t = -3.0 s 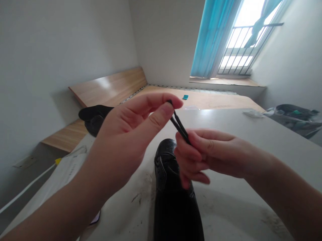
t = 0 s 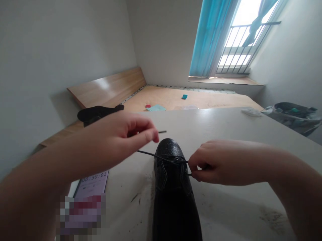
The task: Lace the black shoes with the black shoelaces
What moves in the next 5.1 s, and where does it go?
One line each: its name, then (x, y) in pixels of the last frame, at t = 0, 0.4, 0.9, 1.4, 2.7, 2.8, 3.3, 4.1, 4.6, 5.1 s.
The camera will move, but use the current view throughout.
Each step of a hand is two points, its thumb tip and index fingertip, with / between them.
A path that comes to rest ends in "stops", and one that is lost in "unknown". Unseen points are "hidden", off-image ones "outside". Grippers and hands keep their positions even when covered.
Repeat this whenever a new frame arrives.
black shoelace: (172, 159) (172, 161) (172, 161) (173, 161) (172, 160) (172, 159) (174, 161) (173, 160) (180, 155) (207, 154)
left hand: (160, 135)/(153, 145) (156, 167)/(142, 182) (152, 169)/(141, 182) (159, 169)/(146, 184) (153, 176)/(154, 185) (156, 175)/(155, 185) (158, 174)/(158, 182) (164, 164)/(163, 173) (178, 132)/(179, 133) (205, 153)/(206, 162)
right hand: (198, 170)/(206, 181) (201, 171)/(212, 180) (201, 173)/(216, 178) (202, 173)/(216, 178) (194, 181)/(189, 187) (196, 182)/(190, 188) (200, 183)/(199, 192) (187, 165)/(194, 179) (172, 144)/(192, 158) unknown

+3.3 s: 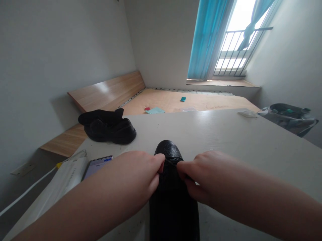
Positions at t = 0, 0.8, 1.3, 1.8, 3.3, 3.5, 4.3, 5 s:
black shoelace: (171, 161) (170, 160) (172, 153) (193, 150) hidden hidden (182, 127) (166, 146)
left hand: (156, 173)/(156, 181) (161, 164)/(160, 173) (171, 134)/(172, 134) (192, 150)/(192, 157) (171, 179)/(174, 165) unknown
right hand: (195, 181)/(194, 189) (183, 165)/(189, 177) (165, 144)/(183, 155) (176, 161)/(190, 159) unknown

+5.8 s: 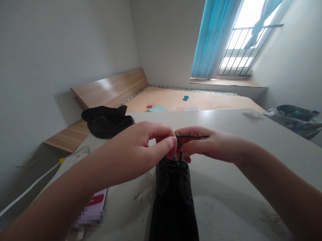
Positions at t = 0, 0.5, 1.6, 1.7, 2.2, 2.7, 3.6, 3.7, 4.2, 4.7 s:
black shoelace: (178, 146) (172, 167) (175, 169) (176, 168) (179, 163) (176, 163) (176, 168) (176, 168) (174, 164) (172, 166)
left hand: (176, 141)/(175, 159) (138, 159)/(125, 170) (166, 175)/(162, 191) (164, 177)/(160, 193) (174, 163)/(177, 170) (171, 163)/(174, 162) (173, 171)/(183, 168) (175, 172)/(183, 170) (176, 165)/(180, 170) (176, 169)/(179, 166)
right hand: (177, 152)/(174, 154) (184, 147)/(203, 158) (191, 177)/(197, 186) (192, 177)/(200, 186) (183, 164)/(180, 168) (177, 171)/(175, 168) (179, 169)/(178, 174) (181, 169)/(180, 174) (181, 171)/(180, 174) (183, 172)/(177, 176)

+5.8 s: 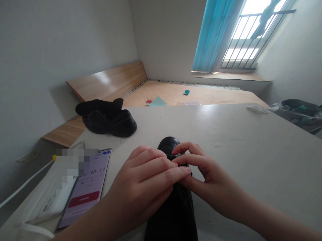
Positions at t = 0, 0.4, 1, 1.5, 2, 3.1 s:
black shoelace: (176, 162) (174, 161) (176, 168) (170, 168) (171, 164) (174, 163)
left hand: (172, 174)/(188, 173) (177, 177)/(192, 174) (162, 173)/(164, 187) (158, 171)/(160, 181) (152, 170)/(148, 187) (172, 170)/(152, 183)
right hand: (174, 171)/(171, 173) (178, 171)/(178, 175) (186, 157)/(182, 162) (180, 164)/(180, 171) (182, 148)/(191, 164) (182, 156)/(189, 168)

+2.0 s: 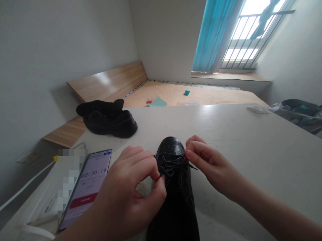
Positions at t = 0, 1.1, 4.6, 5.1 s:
black leather shoe: (111, 125) (111, 125) (129, 133) (169, 169)
black insole: (101, 107) (101, 107) (114, 110) (176, 148)
left hand: (154, 171)/(150, 188) (173, 171)/(154, 184) (140, 132)/(137, 127) (202, 222)/(200, 206)
right hand: (184, 149)/(192, 165) (183, 156)/(190, 169) unknown

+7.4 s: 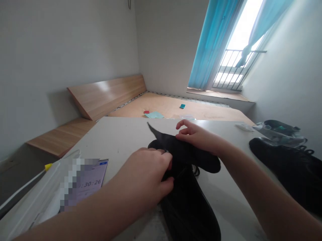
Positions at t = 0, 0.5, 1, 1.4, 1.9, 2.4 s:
black leather shoe: (187, 197) (189, 199) (185, 195) (184, 195) (185, 198) (180, 200)
black insole: (184, 149) (184, 160) (184, 139) (199, 139) (197, 161) (189, 187)
left hand: (169, 177)/(167, 175) (170, 172)/(170, 176) (160, 160)/(168, 167) (157, 166)/(176, 165) (157, 170)/(174, 158) (162, 168)/(180, 155)
right hand: (175, 136)/(176, 132) (179, 171)/(184, 157) (184, 148)/(188, 144) (187, 130)/(195, 136) (200, 164)/(213, 175) (208, 208)/(222, 223)

